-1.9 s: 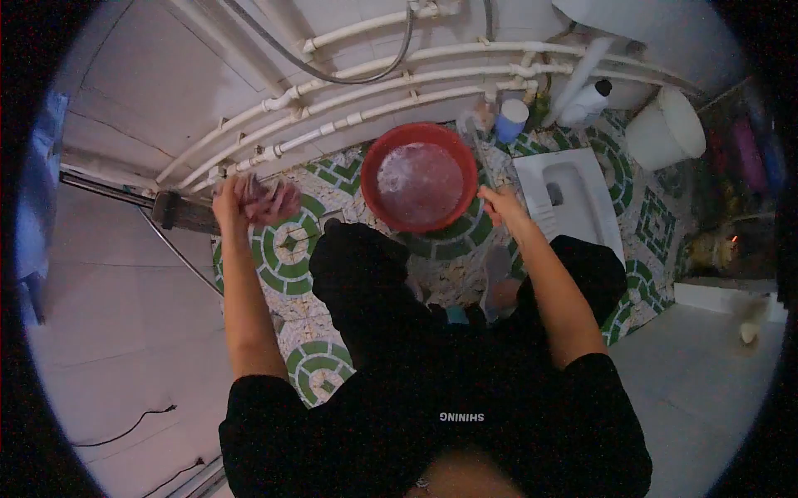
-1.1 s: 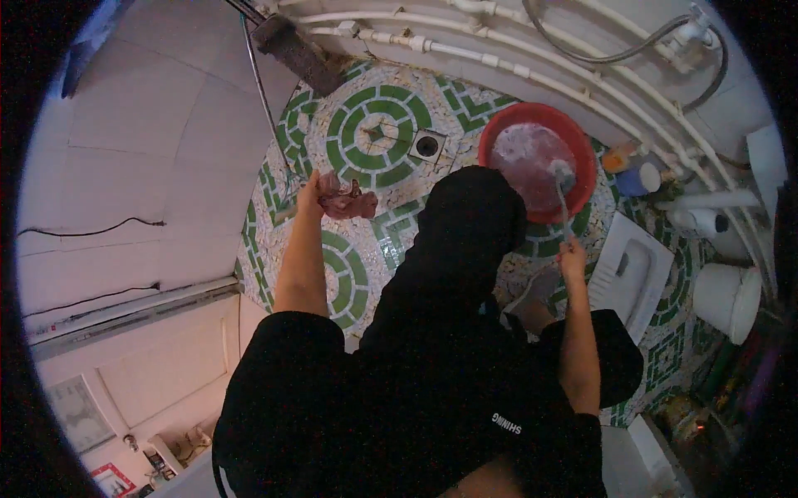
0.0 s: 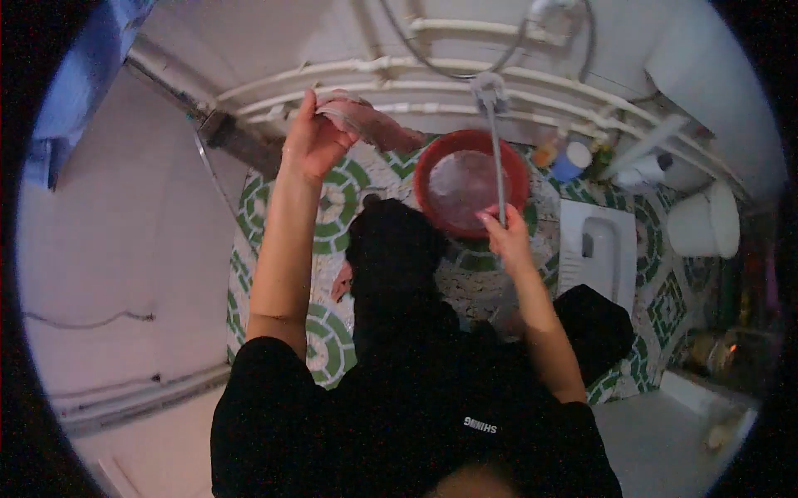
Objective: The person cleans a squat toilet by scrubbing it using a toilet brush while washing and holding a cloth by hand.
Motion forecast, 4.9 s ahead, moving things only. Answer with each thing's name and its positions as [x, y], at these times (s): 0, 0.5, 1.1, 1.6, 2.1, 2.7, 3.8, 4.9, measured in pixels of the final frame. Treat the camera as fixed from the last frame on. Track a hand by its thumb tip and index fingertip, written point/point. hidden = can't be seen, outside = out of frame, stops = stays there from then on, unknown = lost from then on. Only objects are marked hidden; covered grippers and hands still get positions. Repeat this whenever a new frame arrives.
pink cleaning cloth: [367, 122] [519, 180] [536, 202] [530, 225] [487, 125] [539, 141] [535, 176] [544, 192]
gray toilet brush: [495, 143] [571, 141] [615, 171] [602, 169] [492, 213] [492, 210] [576, 234] [556, 317]
left hand: [307, 94]/[346, 99] [478, 99]/[507, 125] [509, 118]/[494, 147] [534, 197]/[544, 224] [479, 102]/[490, 99] [528, 109]/[537, 107] [527, 150]/[540, 152] [543, 160]/[554, 165]
right hand: [485, 217]/[489, 214] [548, 208]/[552, 208] [583, 204]/[579, 205] [575, 198]/[572, 200] [492, 241]/[494, 239] [524, 239]/[526, 240] [556, 261]/[570, 249] [529, 360]/[545, 343]

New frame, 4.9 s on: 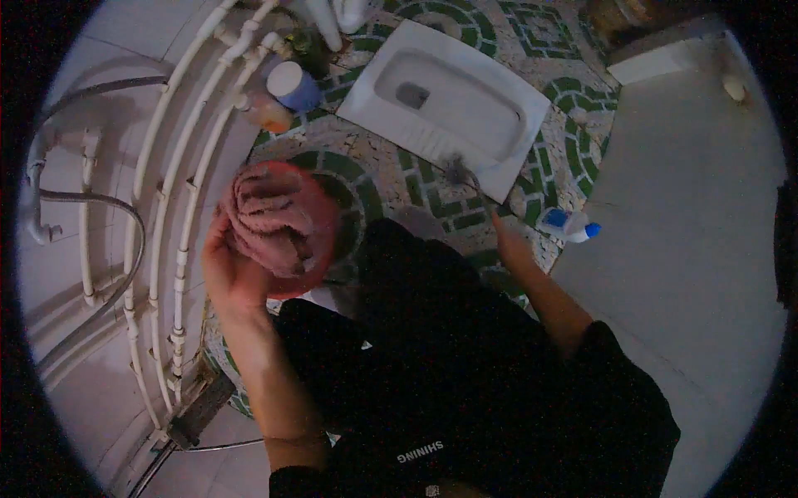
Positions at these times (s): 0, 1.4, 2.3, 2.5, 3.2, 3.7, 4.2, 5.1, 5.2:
pink cleaning cloth: [272, 219] [521, 88] [530, 92] [507, 93] [484, 82] [455, 83] [431, 79] [399, 85] [394, 86]
gray toilet brush: [473, 186] [500, 197] [554, 128] [532, 141] [528, 94] [489, 94] [472, 52] [401, 56] [415, 36]
left hand: [226, 214]/[240, 189] [484, 69]/[491, 62] [519, 68]/[523, 65] [503, 76]/[505, 75] [476, 65]/[477, 65] [446, 76]/[447, 73] [425, 79]/[427, 75] [392, 91]/[395, 85] [389, 97]/[390, 90]
right hand: [503, 244]/[494, 214] [504, 235]/[502, 213] [544, 172]/[548, 152] [532, 179]/[539, 157] [522, 137]/[527, 115] [498, 132]/[499, 111] [476, 98]/[478, 71] [417, 94]/[412, 75] [426, 75]/[418, 53]

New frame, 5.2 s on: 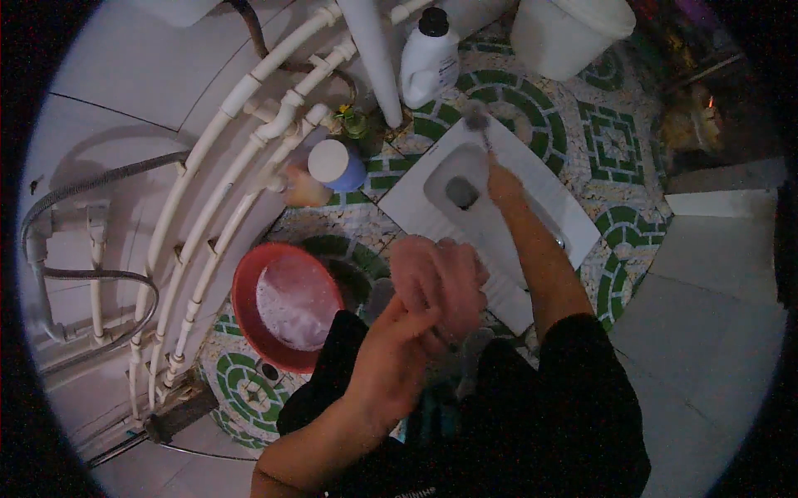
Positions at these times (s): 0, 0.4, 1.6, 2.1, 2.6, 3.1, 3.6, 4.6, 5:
pink cleaning cloth: [440, 284] [431, 289] [536, 315] [463, 275] [431, 276] [445, 279] [476, 291] [529, 298] [537, 303]
gray toilet brush: [483, 133] [468, 123] [395, 217] [402, 214] [450, 160] [497, 128] [505, 169] [573, 208] [576, 219]
left hand: [429, 309]/[435, 280] [431, 315]/[440, 286] [546, 318]/[546, 296] [478, 288]/[479, 258] [429, 296]/[438, 275] [421, 304]/[442, 260] [457, 298]/[479, 252] [508, 298]/[532, 263] [519, 295]/[543, 265]
right hand: [482, 183]/[480, 154] [478, 159]/[480, 137] [431, 260]/[424, 236] [463, 256]/[457, 231] [481, 209]/[478, 184] [496, 173]/[500, 144] [515, 200]/[517, 172] [556, 253]/[563, 227] [559, 267]/[570, 241]

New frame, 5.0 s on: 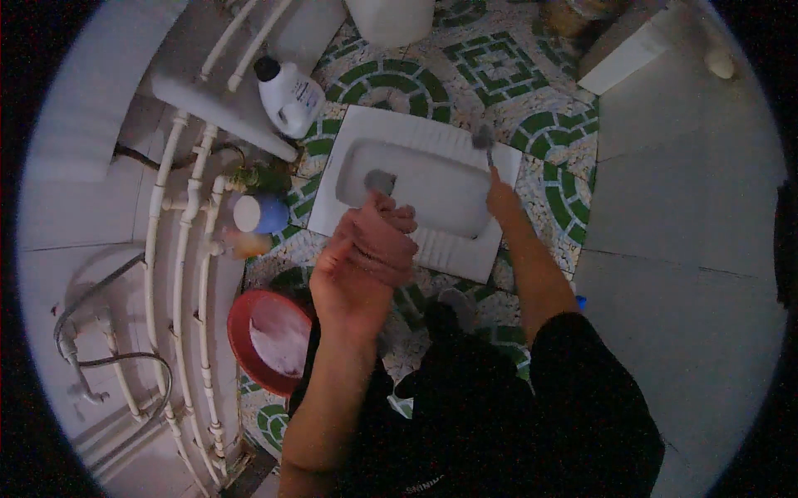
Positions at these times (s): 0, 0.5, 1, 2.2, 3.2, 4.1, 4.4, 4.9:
pink cleaning cloth: [378, 240] [388, 241] [388, 244] [358, 247] [341, 252] [366, 256] [386, 260] [366, 269]
gray toilet brush: [487, 151] [513, 199] [524, 191] [466, 169] [413, 149] [477, 161] [505, 196] [501, 266]
left hand: [342, 241]/[374, 207] [346, 237]/[379, 206] [350, 241]/[383, 205] [327, 251]/[356, 211] [310, 264]/[335, 230] [339, 259]/[367, 220] [343, 255]/[380, 219] [309, 266]/[336, 237]
right hand: [495, 202]/[493, 173] [515, 238]/[521, 212] [522, 232]/[528, 205] [478, 215]/[477, 189] [433, 177]/[429, 150] [496, 210]/[492, 182] [502, 235]/[510, 211] [507, 312]/[512, 285]

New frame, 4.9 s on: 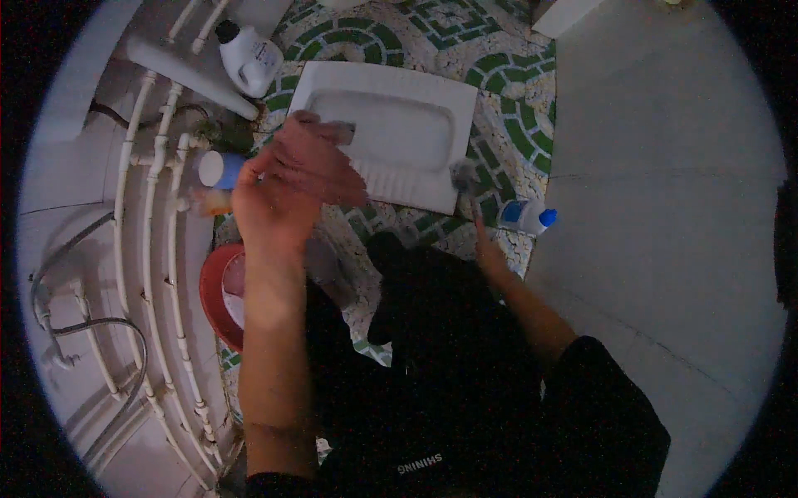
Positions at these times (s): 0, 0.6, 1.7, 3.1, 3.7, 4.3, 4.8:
pink cleaning cloth: [314, 159] [295, 170] [297, 163] [263, 176] [252, 175] [230, 180] [217, 193]
gray toilet brush: [470, 194] [475, 199] [477, 228] [433, 195] [408, 188] [378, 202] [345, 177]
left hand: [259, 159]/[285, 129] [246, 173]/[274, 143] [250, 159]/[291, 131] [219, 177]/[239, 145] [209, 173]/[223, 151] [187, 188]/[202, 156] [173, 206]/[184, 174]
right hand: [482, 242]/[483, 213] [479, 258]/[486, 223] [486, 280]/[487, 254] [458, 253]/[453, 227] [441, 244]/[433, 213] [418, 240]/[400, 211] [389, 218]/[368, 190]

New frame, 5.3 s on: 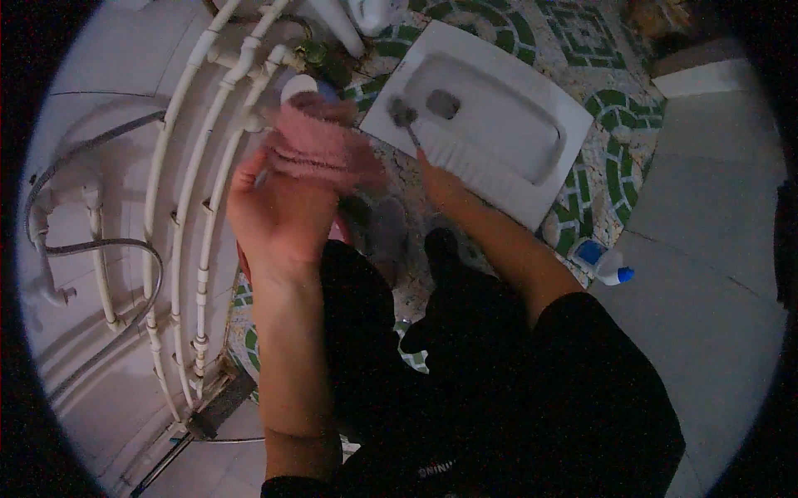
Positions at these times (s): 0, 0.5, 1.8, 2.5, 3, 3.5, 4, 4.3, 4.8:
pink cleaning cloth: [322, 146] [309, 164] [350, 154] [366, 161] [404, 155] [438, 154] [410, 148] [374, 161] [377, 162]
gray toilet brush: [409, 128] [380, 139] [468, 38] [462, 116] [533, 174] [555, 156] [507, 160] [506, 170] [492, 127]
left hand: [260, 144]/[302, 104] [252, 170]/[281, 135] [298, 165]/[327, 139] [315, 159]/[341, 139] [355, 151]/[398, 113] [395, 137]/[436, 106] [356, 135]/[396, 101] [328, 147]/[372, 105] [316, 162]/[364, 119]
right hand: [432, 192]/[421, 157] [424, 167]/[408, 143] [469, 92]/[466, 68] [484, 145]/[476, 128] [552, 220]/[554, 196] [568, 195]/[565, 182] [530, 187]/[526, 177] [550, 202]/[541, 187] [526, 165]/[520, 147]

